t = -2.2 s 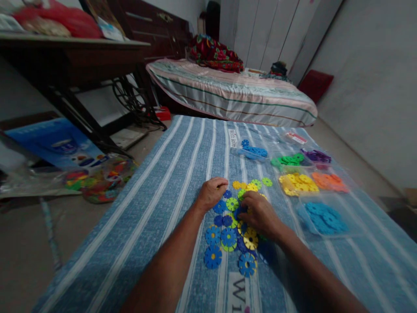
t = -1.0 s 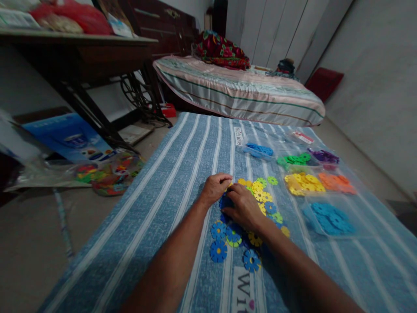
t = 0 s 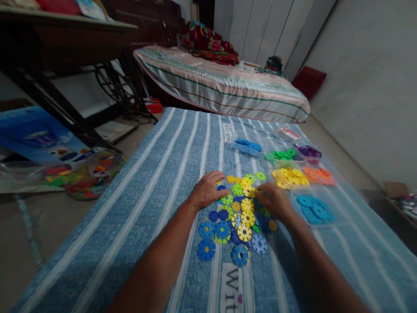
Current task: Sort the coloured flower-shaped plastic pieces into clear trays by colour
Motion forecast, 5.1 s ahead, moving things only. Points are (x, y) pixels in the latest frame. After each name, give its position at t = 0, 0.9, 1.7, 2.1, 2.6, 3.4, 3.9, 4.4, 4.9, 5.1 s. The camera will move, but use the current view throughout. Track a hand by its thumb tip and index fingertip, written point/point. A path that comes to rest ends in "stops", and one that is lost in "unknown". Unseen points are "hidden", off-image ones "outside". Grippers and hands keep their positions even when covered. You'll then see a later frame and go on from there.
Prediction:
blue flower piece: (207, 250) (207, 250) (207, 250) (207, 250) (207, 250) (207, 250) (207, 252) (222, 198) hidden hidden
left hand: (228, 193)/(226, 178) (222, 186)/(226, 182) stops
right hand: (256, 193)/(254, 193) (259, 202)/(260, 199) (237, 183)/(236, 181) (217, 244)/(217, 229) (222, 233)/(224, 235) (218, 213)/(217, 215) (204, 265)/(204, 249) (225, 196)/(226, 197) (230, 189)/(227, 190) (217, 211)/(216, 214)

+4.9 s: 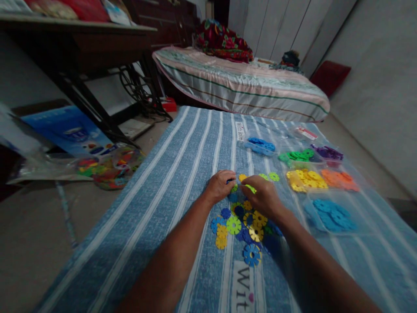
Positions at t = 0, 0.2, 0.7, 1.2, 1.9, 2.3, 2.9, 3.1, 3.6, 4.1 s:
blue flower piece: (218, 225) (218, 225) (217, 226) (221, 221) (265, 147) hidden hidden hidden hidden hidden
right hand: (242, 187)/(239, 188) (229, 208)/(228, 210) (211, 233)/(218, 221) (222, 231)/(222, 229) (268, 142)/(269, 143) (264, 195)/(261, 195) (270, 220)/(272, 222) (268, 210)/(269, 212) (273, 166)/(273, 169) (254, 228)/(252, 215)

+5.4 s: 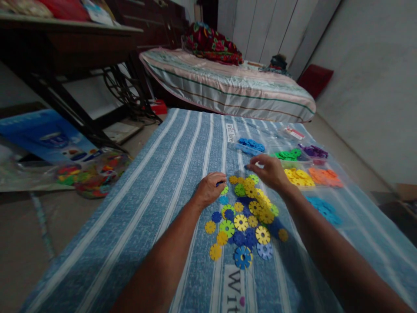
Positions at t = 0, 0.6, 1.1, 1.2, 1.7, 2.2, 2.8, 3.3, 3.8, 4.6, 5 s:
blue flower piece: (242, 256) (242, 256) (242, 256) (242, 256) (242, 251) (261, 148) hidden hidden hidden hidden hidden
pale blue flower piece: (265, 250) (265, 250) (265, 250) (265, 250) (265, 250) (265, 250) (265, 250) (265, 250) (254, 227) hidden hidden
right hand: (250, 165)/(251, 168) (260, 204)/(258, 200) (266, 221)/(263, 214) (256, 243)/(254, 229) (241, 255)/(240, 255) (266, 149)/(267, 150) (264, 232)/(261, 232) (270, 257)/(258, 244) (255, 223)/(258, 232) (269, 211)/(266, 213) (276, 236)/(275, 224)

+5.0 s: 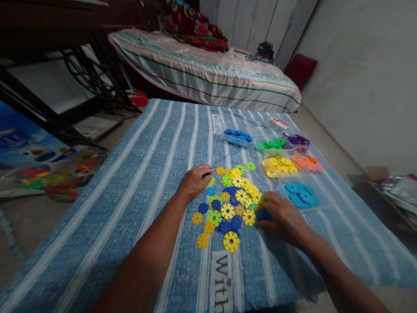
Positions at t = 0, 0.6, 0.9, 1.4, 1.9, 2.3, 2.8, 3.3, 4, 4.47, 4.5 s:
blue flower piece: (263, 214) (252, 205) (251, 190) (249, 163) (247, 134) hidden hidden hidden hidden hidden hidden
left hand: (211, 176)/(214, 175) (210, 176)/(214, 175) (210, 176)/(213, 175) (210, 177)/(213, 175) (209, 176)/(213, 175) (210, 177)/(213, 176) (210, 175)/(213, 174) (210, 175)/(213, 175) (208, 174)/(213, 173) (203, 168)/(207, 166) (203, 168)/(207, 166)
right hand: (261, 222)/(261, 211) (252, 208)/(255, 214) (243, 200)/(246, 208) (234, 200)/(238, 207) (253, 133)/(251, 134) (253, 183)/(251, 187) (236, 207)/(234, 203) (231, 222)/(228, 216) (227, 207)/(225, 200) (234, 175)/(235, 171) (234, 176)/(234, 172)

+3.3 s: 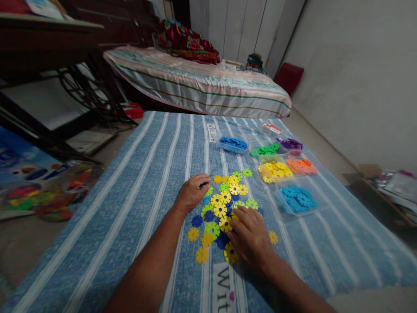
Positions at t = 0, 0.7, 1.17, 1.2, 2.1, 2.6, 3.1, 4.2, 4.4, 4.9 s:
yellow flower piece: hidden hidden hidden hidden (231, 192) (226, 194) (227, 194) (267, 167) hidden hidden
left hand: (209, 185)/(212, 184) (207, 184)/(212, 182) (201, 178)/(205, 175) (201, 178)/(204, 175) (204, 181)/(206, 179) (203, 179)/(205, 179) stops
right hand: (232, 232)/(228, 226) (227, 216)/(224, 210) (232, 183)/(233, 179) (232, 183)/(232, 180) (232, 184)/(232, 191) (221, 199)/(223, 190) (224, 195)/(226, 193) (269, 163)/(266, 164) (240, 181)/(238, 182) (228, 194)/(229, 199)

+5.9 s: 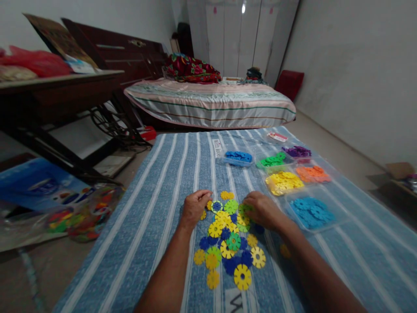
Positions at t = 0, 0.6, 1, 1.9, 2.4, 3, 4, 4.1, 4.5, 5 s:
right hand: (246, 211)/(244, 212) (255, 203)/(255, 208) (253, 209)/(252, 206) (251, 198)/(244, 200) (248, 206)/(238, 205) (250, 199)/(250, 202) (246, 206)/(245, 209) (246, 206)/(243, 207) (240, 226)/(238, 216) (252, 195)/(252, 198)

